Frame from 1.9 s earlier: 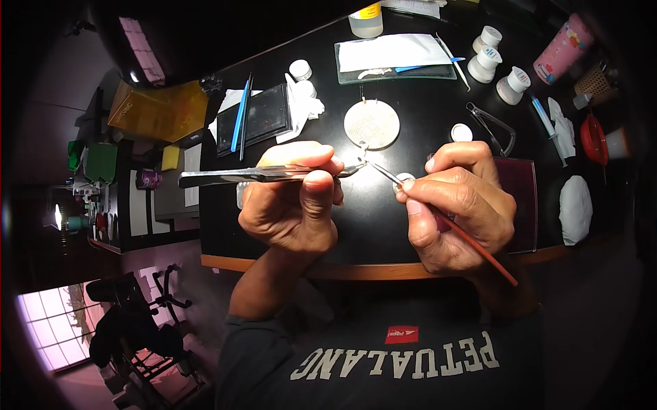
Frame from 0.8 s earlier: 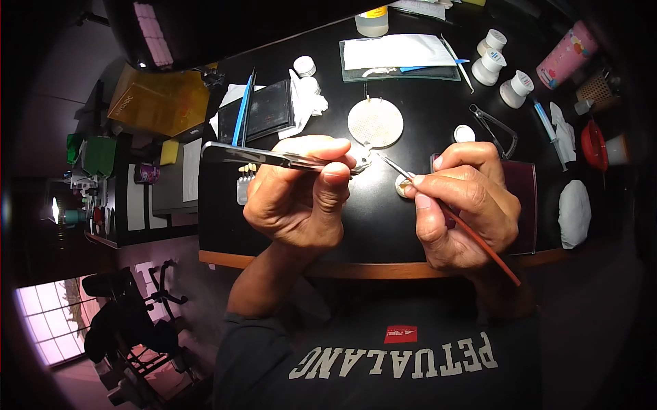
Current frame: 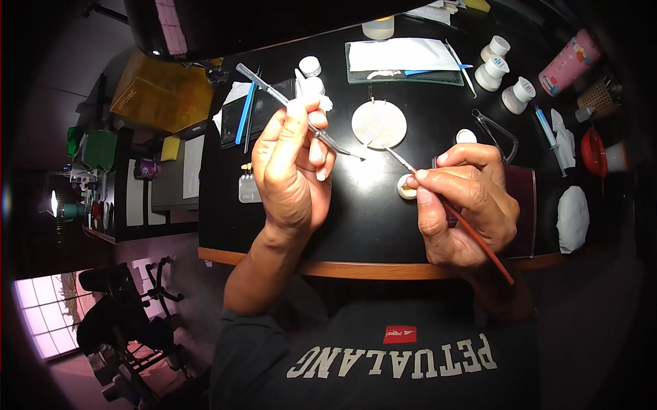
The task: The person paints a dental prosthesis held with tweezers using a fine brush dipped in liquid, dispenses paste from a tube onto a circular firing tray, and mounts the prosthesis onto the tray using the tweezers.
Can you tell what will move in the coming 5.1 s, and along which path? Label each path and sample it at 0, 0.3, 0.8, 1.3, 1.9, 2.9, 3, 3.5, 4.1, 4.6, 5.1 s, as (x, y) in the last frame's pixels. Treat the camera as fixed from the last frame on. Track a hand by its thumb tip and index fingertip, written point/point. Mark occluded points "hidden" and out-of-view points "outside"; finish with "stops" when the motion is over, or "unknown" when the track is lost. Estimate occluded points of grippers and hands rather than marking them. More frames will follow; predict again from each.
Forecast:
curved metal tweezers: (298, 113) (299, 113) (297, 112) (291, 110) (312, 118) (312, 118) (312, 118) (300, 112) stops
fine brush with red handle: (451, 209) (443, 206) (446, 213) (445, 217) (448, 212) (449, 215) (447, 214) (448, 228) (449, 229) (449, 215) (445, 217)
left hand: (281, 113)/(311, 99) (283, 113)/(313, 100) (284, 112)/(313, 97) (300, 121)/(324, 104) (291, 108)/(317, 90) (295, 108)/(318, 90) (295, 107)/(315, 89) (310, 115)/(314, 86) (317, 121)/(320, 89) (299, 114)/(312, 88) (291, 112)/(310, 89)
right hand: (423, 189)/(422, 176) (415, 190)/(414, 177) (419, 195)/(417, 185) (422, 198)/(416, 188) (437, 201)/(431, 189) (436, 204)/(430, 192) (434, 203)/(430, 189) (434, 214)/(427, 204) (437, 217)/(428, 206) (441, 212)/(434, 196) (438, 211)/(430, 196)

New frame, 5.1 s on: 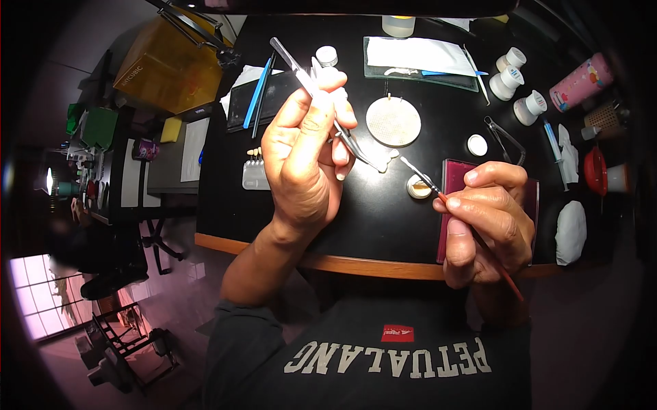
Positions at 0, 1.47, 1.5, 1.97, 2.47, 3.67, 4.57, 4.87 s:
curved metal tweezers: (322, 102) (331, 107) (330, 108) (314, 122) (313, 123) (311, 117) (334, 108) (337, 108)
small white dental prosthesis: (388, 161) (397, 151) (397, 151) (400, 157) (400, 158) (394, 160) (372, 129) (377, 130)
left hand: (317, 99)/(337, 77) (304, 98)/(329, 100) (304, 98)/(329, 100) (295, 119)/(319, 116) (293, 119)/(318, 118) (298, 106)/(320, 101) (308, 94)/(330, 97) (313, 96)/(336, 99)
right hand: (456, 214)/(454, 199) (456, 210)/(456, 197) (456, 210)/(455, 197) (459, 213)/(456, 202) (451, 210)/(448, 202) (453, 213)/(450, 201) (441, 204)/(445, 196) (436, 200)/(441, 187)

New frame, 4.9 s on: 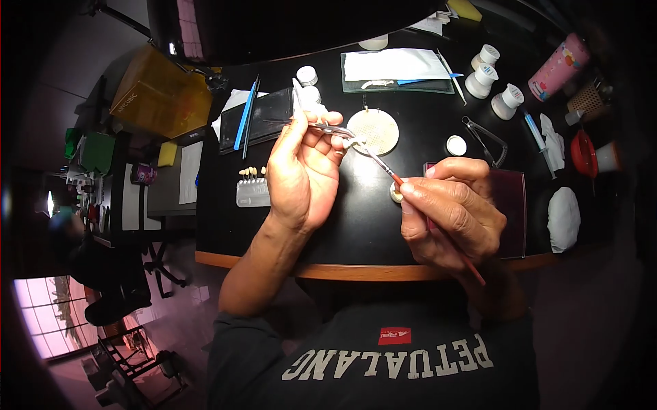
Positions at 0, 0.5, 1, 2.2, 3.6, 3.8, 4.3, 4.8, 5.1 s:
curved metal tweezers: (313, 125) (313, 126) (321, 131) hidden (291, 128) (288, 129) (287, 130) (288, 133) (288, 135)
small white dental prosthesis: (351, 141) (357, 138) (362, 141) hidden (371, 146) stops
fine brush with red handle: (424, 208) (432, 206) (440, 209) (434, 197) (447, 205) (445, 207) (443, 212) stops
right hand: (407, 200)/(407, 186) (411, 199)/(413, 184) (419, 201)/(419, 188) (419, 199)/(412, 183) (439, 210)/(429, 185) (434, 209)/(425, 187) (435, 212)/(426, 194) stops

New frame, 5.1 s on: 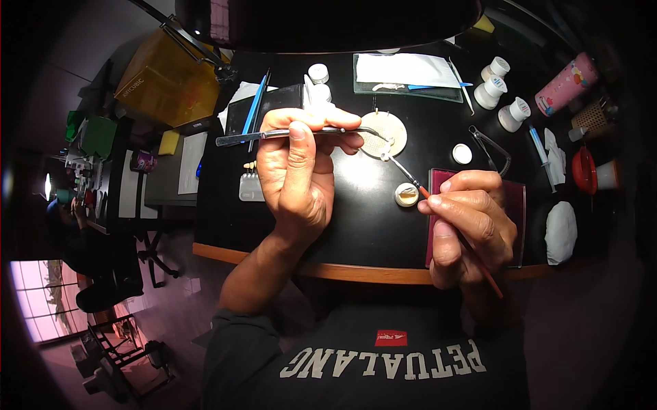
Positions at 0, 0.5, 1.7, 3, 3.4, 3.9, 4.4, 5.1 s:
curved metal tweezers: (305, 131) (305, 131) (348, 133) (393, 191) (327, 119) (333, 106) (335, 123) (333, 136)
small white dental prosthesis: (387, 150) (387, 151) hidden (390, 115) (383, 107) (376, 99) (371, 93) (371, 113)
fine brush with red handle: (448, 219) (448, 226) (484, 216) stops
white and blue paste syringe: (538, 148) (538, 148) (538, 148) (538, 148) (537, 140) (552, 134) (423, 130) (434, 126)
left hand: (292, 125)/(314, 118) (293, 122)/(314, 117) (349, 140)/(385, 122) (400, 168)/(426, 166) (349, 132)/(344, 138) (361, 123)/(338, 128) (378, 129)/(376, 118) (357, 154)/(337, 149)
right hand: (441, 217)/(434, 201) (447, 228)/(443, 212) (488, 229)/(480, 215) (395, 219)/(387, 219) (541, 148)/(545, 146) (556, 151)/(563, 152) (438, 151)/(438, 145) (435, 144)/(439, 131)

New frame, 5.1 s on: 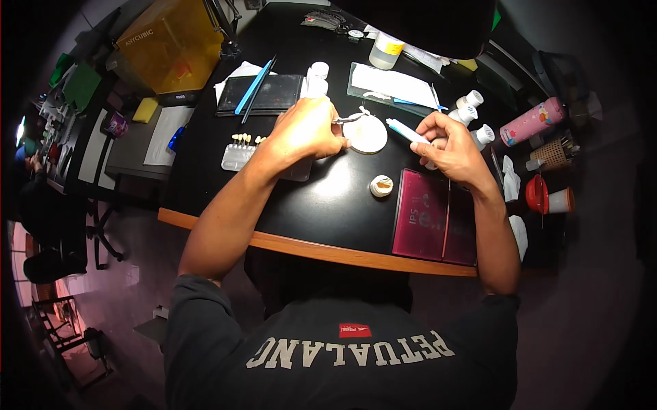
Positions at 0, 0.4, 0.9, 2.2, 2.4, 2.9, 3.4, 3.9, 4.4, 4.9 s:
curved metal tweezers: (326, 124) (339, 114) (343, 116) (346, 117) (347, 114) (359, 108) (402, 106) (447, 150) (433, 157) (431, 156)
small white dental prosthesis: (364, 111) (371, 96) (375, 96) (375, 97) (375, 98) (394, 83) (418, 66) (449, 104) (423, 116) (425, 119)
white and blue paste syringe: (412, 134) (407, 121) (409, 126) (411, 125) (406, 126) (403, 125) (386, 117) (406, 116) (406, 116) hidden
round honeycomb firing tray: (364, 133) (364, 133) (364, 133) (364, 133) (364, 133) (364, 133) (364, 133) (362, 136) (376, 132) (386, 133)
left hand: (345, 143)/(327, 137) (360, 134)/(340, 115) (356, 135)/(348, 118) (357, 135)/(347, 124) (359, 132)/(345, 122) (363, 108)/(363, 107) (381, 109)/(368, 94) (365, 156)/(367, 108) (377, 149)/(383, 101) (386, 155)/(396, 103)
right hand: (414, 145)/(418, 137) (414, 134)/(417, 123) (423, 131)/(424, 129) (424, 125)/(425, 128) (422, 132)/(422, 127) (396, 124)/(395, 119) (408, 101)/(399, 104) (451, 135)/(444, 140) (436, 146)/(426, 152) (436, 147)/(425, 155)

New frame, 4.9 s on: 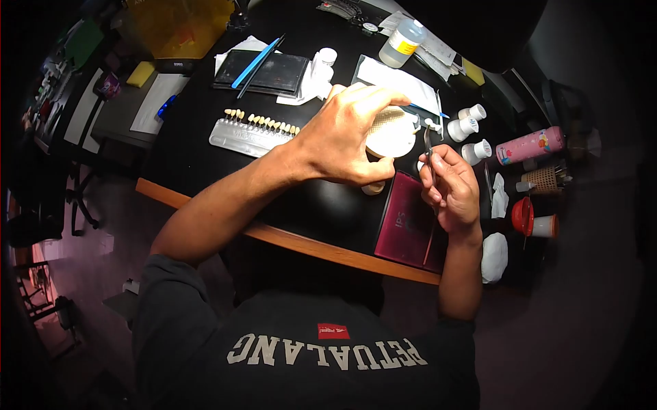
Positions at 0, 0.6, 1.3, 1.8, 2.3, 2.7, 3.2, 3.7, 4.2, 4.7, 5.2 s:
curved metal tweezers: (430, 162) (426, 165) (427, 165) (428, 159) (430, 153) stops
left hand: (386, 153)/(407, 102) (388, 151)/(407, 103) (389, 153)/(404, 100) (398, 155)/(406, 100) (400, 157)/(408, 102) (399, 156)/(409, 102) (399, 154)/(407, 100) (399, 154)/(408, 100) (400, 155)/(408, 102) (404, 157)/(411, 103) (405, 159)/(411, 103)

